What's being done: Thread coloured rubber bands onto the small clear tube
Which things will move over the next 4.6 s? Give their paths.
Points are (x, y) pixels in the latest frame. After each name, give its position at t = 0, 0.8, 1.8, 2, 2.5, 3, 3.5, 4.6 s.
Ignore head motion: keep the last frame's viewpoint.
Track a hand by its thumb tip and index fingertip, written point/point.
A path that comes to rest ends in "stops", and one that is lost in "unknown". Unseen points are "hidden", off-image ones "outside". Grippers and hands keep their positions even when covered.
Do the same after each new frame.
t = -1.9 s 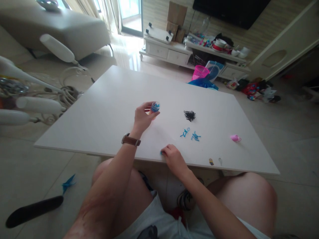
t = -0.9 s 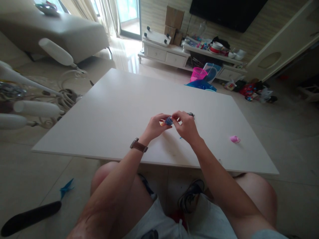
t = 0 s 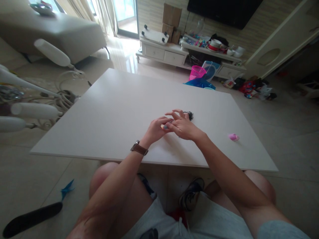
bunch of blue rubber bands: hidden (183, 134) (172, 121) (171, 121) hidden hidden hidden hidden
bunch of blue rubber bands: (193, 138) (193, 138) (193, 138) (193, 138) (194, 138) (193, 129) (175, 123) hidden
left hand: (172, 129)/(175, 123) (173, 126)/(173, 116) (172, 129)/(174, 121) (173, 128)/(174, 118) (173, 127)/(173, 117) (174, 130)/(175, 120) (174, 131)/(176, 123) (172, 125)/(169, 115)
right hand: (167, 125)/(165, 130) (181, 138)/(182, 131) (172, 120)/(173, 121) (171, 117)/(171, 117) (194, 142)/(194, 135) (192, 127)/(193, 129) (174, 122)/(175, 123) (188, 137)/(188, 140)

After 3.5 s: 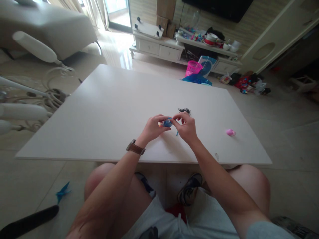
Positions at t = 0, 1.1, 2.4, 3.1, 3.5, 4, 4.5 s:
small clear tube: (167, 123) (164, 119) (166, 120) (166, 121) (164, 119) stops
bunch of black rubber bands: (184, 112) (184, 112) (184, 112) (184, 112) (184, 112) (183, 113) (167, 115)
left hand: (171, 128)/(172, 120) (168, 122)/(165, 113) (169, 125)/(170, 116) (170, 125)/(170, 116) (168, 124)/(167, 114) (167, 123)/(166, 113) (166, 122)/(168, 111)
right hand: (171, 119)/(172, 120) (186, 134)/(185, 137) (173, 120)/(168, 121) (167, 116)/(164, 122) (191, 108)/(191, 107) (185, 111)/(184, 110) (168, 114)/(171, 114)

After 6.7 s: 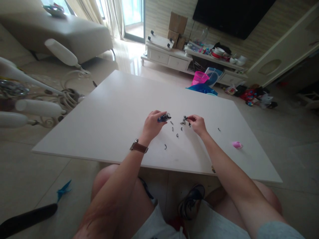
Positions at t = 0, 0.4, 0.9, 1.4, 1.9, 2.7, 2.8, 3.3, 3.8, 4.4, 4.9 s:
small clear tube: (163, 118) (167, 122) (164, 121) (164, 118) (163, 117) (147, 109) (147, 109) (147, 109) (146, 109) (161, 118) (159, 119)
bunch of black rubber bands: (185, 120) (174, 121) (169, 119) (169, 116) (177, 129) stops
left hand: (165, 122)/(167, 113) (168, 126)/(173, 116) (168, 124)/(171, 115) (168, 122)/(170, 113) (167, 121)/(168, 112) (151, 109)/(147, 101) (152, 109)/(147, 101) (152, 109)/(147, 101) (150, 109)/(145, 101) (163, 121)/(166, 112) (163, 123)/(166, 114)
right hand: (186, 119)/(186, 120) (174, 120)/(171, 120) (173, 122)/(168, 120) (176, 116)/(173, 117) (206, 123)/(206, 123) (203, 123)/(203, 119) (202, 122)/(201, 121) (190, 125)/(189, 127) (180, 123)/(180, 120) (169, 114)/(165, 115) (168, 116)/(163, 118)

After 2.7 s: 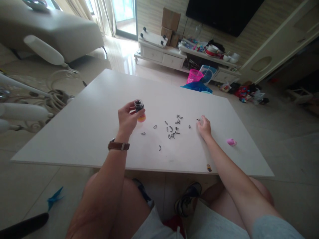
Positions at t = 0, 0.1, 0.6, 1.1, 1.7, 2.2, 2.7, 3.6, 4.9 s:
small clear tube: (140, 110) (141, 110) (140, 111) (139, 110) (155, 119) (154, 120) (155, 121) (154, 121) (155, 118)
left hand: (145, 110)/(140, 102) (145, 110)/(140, 102) (145, 110)/(140, 102) (143, 110)/(138, 102) (158, 122)/(161, 112) (158, 124)/(160, 115) (159, 125)/(161, 115) (160, 124)/(162, 117) (159, 121)/(158, 111)
right hand: (198, 122)/(199, 118) (198, 121)/(196, 120) (185, 125)/(184, 126) (176, 123)/(175, 120) (164, 115)/(160, 116) (162, 117)/(158, 119) (163, 116)/(162, 117) (161, 121)/(158, 117) (171, 136)/(175, 129)

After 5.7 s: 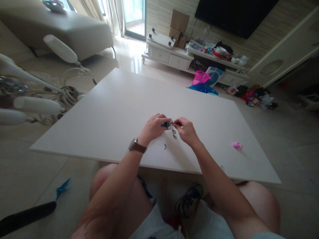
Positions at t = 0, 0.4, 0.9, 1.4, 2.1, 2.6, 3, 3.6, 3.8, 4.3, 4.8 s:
small clear tube: (166, 124) (164, 122) (165, 122) (165, 124) (163, 117) (162, 117) (164, 124) (165, 122) (165, 121) (156, 113) (156, 112)
bunch of black rubber bands: (173, 127) (170, 121) (170, 120) (169, 122) (173, 130) (173, 130) (177, 123) (170, 121) (170, 119) (172, 129) (173, 122)
left hand: (168, 128)/(173, 121) (169, 126)/(172, 117) (170, 126)/(172, 117) (171, 128)/(174, 120) (167, 122)/(166, 111) (166, 121)/(166, 110) (166, 127)/(171, 119) (170, 127)/(173, 118) (170, 126)/(172, 118) (160, 114)/(157, 105) (160, 114)/(157, 106)
right hand: (174, 124)/(173, 126) (171, 118)/(171, 120) (169, 117)/(171, 121) (168, 126)/(166, 128) (175, 124)/(179, 120) (175, 132)/(172, 132) (177, 124)/(180, 123) (172, 119)/(173, 118) (173, 117)/(173, 116) (171, 130)/(174, 129) (174, 123)/(172, 124)

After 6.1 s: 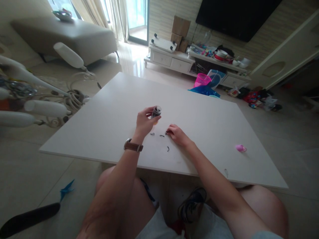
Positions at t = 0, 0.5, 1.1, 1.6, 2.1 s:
small clear tube: (157, 114) (164, 121) (164, 121) (163, 126) (167, 121)
bunch of black rubber bands: (166, 133) (169, 119) (168, 119) hidden hidden
left hand: (160, 115)/(158, 107) (166, 124)/(169, 116) (169, 126)/(171, 117) (170, 130)/(172, 124) (170, 126)/(171, 115)
right hand: (167, 133)/(166, 135) (171, 118)/(168, 120) (171, 120)/(168, 124) (167, 128)/(164, 131) (171, 116)/(173, 120)

